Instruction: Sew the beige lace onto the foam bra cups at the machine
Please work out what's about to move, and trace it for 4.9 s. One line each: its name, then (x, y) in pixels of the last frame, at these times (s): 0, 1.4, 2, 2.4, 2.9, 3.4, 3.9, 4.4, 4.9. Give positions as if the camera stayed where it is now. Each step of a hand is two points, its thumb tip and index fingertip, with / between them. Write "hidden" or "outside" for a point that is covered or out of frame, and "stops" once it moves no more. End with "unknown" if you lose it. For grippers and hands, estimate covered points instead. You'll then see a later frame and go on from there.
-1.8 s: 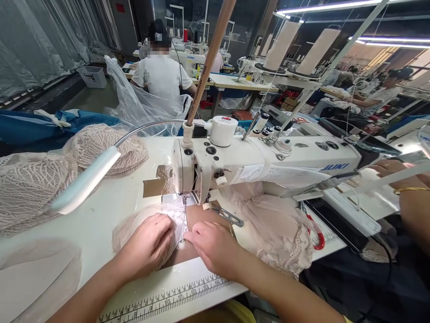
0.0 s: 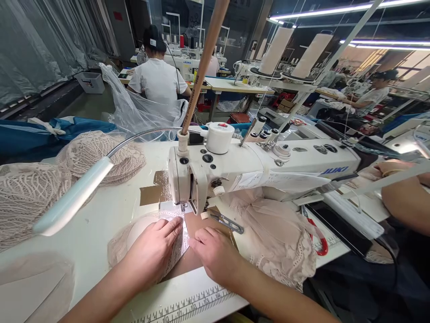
foam bra cup with beige lace: (148, 244) (144, 208) (158, 245) (158, 246) (160, 243) (159, 240) (157, 227) (155, 218) (155, 217)
left hand: (170, 242)/(183, 228) (173, 214)/(182, 214) (171, 226)/(176, 228) (173, 230)/(182, 224) (175, 229)/(183, 223) (176, 232)/(184, 226) (175, 226)/(181, 227) stops
right hand: (205, 250)/(197, 252) (196, 225)/(184, 217) (197, 223)/(188, 220) (196, 227)/(184, 221) (197, 226)/(185, 220) (195, 232)/(188, 232) (195, 226)/(184, 221) (194, 226)/(183, 220) (194, 219)/(186, 215)

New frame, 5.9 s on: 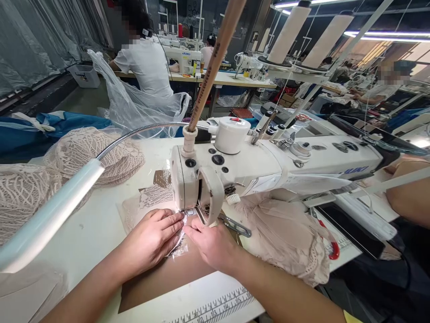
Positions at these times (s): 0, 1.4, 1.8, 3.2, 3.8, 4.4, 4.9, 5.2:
foam bra cup with beige lace: (155, 220) (148, 223) (148, 224) (121, 205) (129, 204) stops
foam bra cup with beige lace: (30, 294) (30, 294) (30, 294) (30, 294) outside (173, 271) (176, 267) (175, 265)
left hand: (180, 235)/(182, 234) (182, 238)/(186, 235) (185, 238)/(189, 232) (150, 204)/(157, 197) outside (165, 232)/(166, 233) (181, 246)/(187, 232) (179, 243)/(184, 222)
right hand: (199, 236)/(188, 233) (200, 240)/(189, 236) (200, 237)/(189, 232) (199, 229)/(186, 223) (200, 230)/(187, 225) (190, 255)/(193, 257) (190, 246)/(189, 233) (190, 240)/(186, 224)

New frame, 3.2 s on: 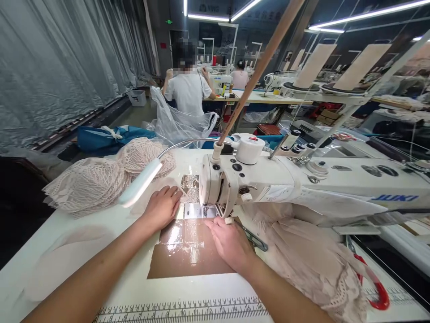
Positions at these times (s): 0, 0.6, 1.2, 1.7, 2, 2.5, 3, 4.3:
foam bra cup with beige lace: (67, 258) (70, 281) (190, 262) (193, 259) (193, 257) (189, 252) (183, 249) (181, 243)
left hand: (178, 200)/(183, 195) (71, 260)/(68, 261) (188, 224)/(188, 226) (199, 239)/(205, 230) (198, 237)/(203, 220) (197, 229)/(204, 221) (200, 232)/(206, 224) (196, 231)/(209, 228)
right hand: (216, 230)/(205, 222) (217, 231)/(205, 224) (207, 249)/(209, 252) (207, 242)/(207, 232) (207, 237)/(205, 223) (207, 232)/(208, 227) (216, 234)/(210, 233) (213, 233)/(205, 228)

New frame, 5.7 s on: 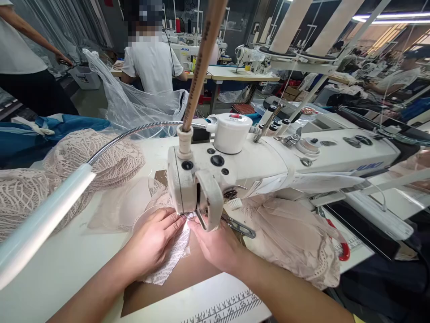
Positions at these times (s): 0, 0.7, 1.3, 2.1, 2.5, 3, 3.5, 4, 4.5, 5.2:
foam bra cup with beige lace: (160, 238) (159, 229) (158, 231) (157, 228) (158, 229) (158, 228) (157, 224) (158, 221) stops
left hand: (174, 231)/(186, 229) (177, 241)/(183, 231) (174, 231)/(170, 242) (173, 235)/(169, 247) (176, 241)/(184, 233) (175, 245)/(188, 229) (177, 240)/(185, 232) (172, 244)/(186, 240) (171, 248)/(186, 251) (178, 239)/(184, 236)
right hand: (200, 230)/(188, 224) (200, 229)/(191, 225) (198, 232)/(186, 227) (201, 233)/(190, 234) (204, 239)/(191, 238) (203, 239)/(189, 235) (202, 234)/(188, 225) (204, 249)/(190, 251) (206, 248)/(189, 249) (204, 251)/(195, 253)

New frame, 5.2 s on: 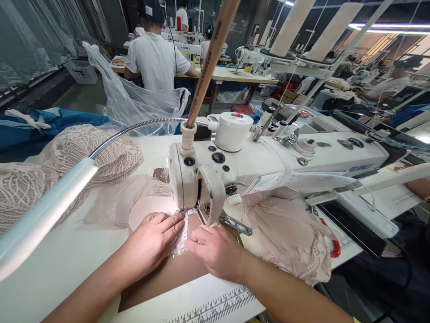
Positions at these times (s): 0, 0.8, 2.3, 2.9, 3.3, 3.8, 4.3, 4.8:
foam bra cup with beige lace: (156, 217) (154, 213) (152, 237) (150, 232) (148, 229) (145, 223) (138, 217) (127, 220)
metal thread snips: (237, 225) (237, 225) (237, 225) (237, 225) (237, 225) (237, 225) (237, 225) (223, 214)
left hand: (176, 235)/(182, 233) (175, 228)/(187, 226) (180, 242)/(188, 227) (180, 234)/(188, 227) (177, 231)/(185, 229) (170, 230)/(187, 225) (168, 220)/(177, 221) (164, 217)/(170, 218)
right hand: (201, 248)/(193, 249) (199, 229)/(187, 219) (198, 238)/(194, 239) (202, 243)/(192, 238) (200, 242)/(191, 237) (198, 236)/(188, 230) (198, 230)/(186, 219) (239, 227)/(224, 221)

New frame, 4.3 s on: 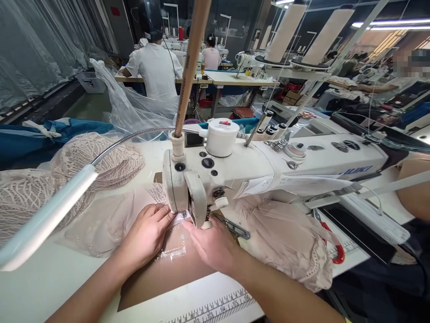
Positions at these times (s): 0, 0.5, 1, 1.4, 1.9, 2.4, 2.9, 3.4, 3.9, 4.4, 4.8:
foam bra cup with beige lace: (138, 220) (127, 222) (162, 271) (161, 273) (166, 297) (168, 301) (168, 309) (178, 301) (172, 304) stops
metal thread snips: (236, 230) (221, 218) (206, 230) (193, 232) (193, 246) (189, 252) (186, 254) (195, 245) (185, 246) (189, 254) (187, 247)
left hand: (167, 223)/(176, 224) (162, 220)/(169, 221) (160, 251)/(165, 225) (173, 238)/(171, 234) (178, 253)/(174, 261) (183, 258)/(170, 268) (187, 261)/(167, 270) (169, 271)/(170, 267) (162, 261)/(170, 249) (156, 289)/(165, 278) (172, 258)/(175, 264)
right hand: (196, 233)/(184, 222) (237, 231)/(222, 224) (214, 233)/(201, 227) (200, 233)/(190, 231) (188, 252)/(184, 246) (184, 258)/(180, 254) (182, 258)/(181, 256) (189, 252)/(191, 255) (178, 260)/(181, 255) (182, 260)/(179, 264) (185, 254)/(182, 246)

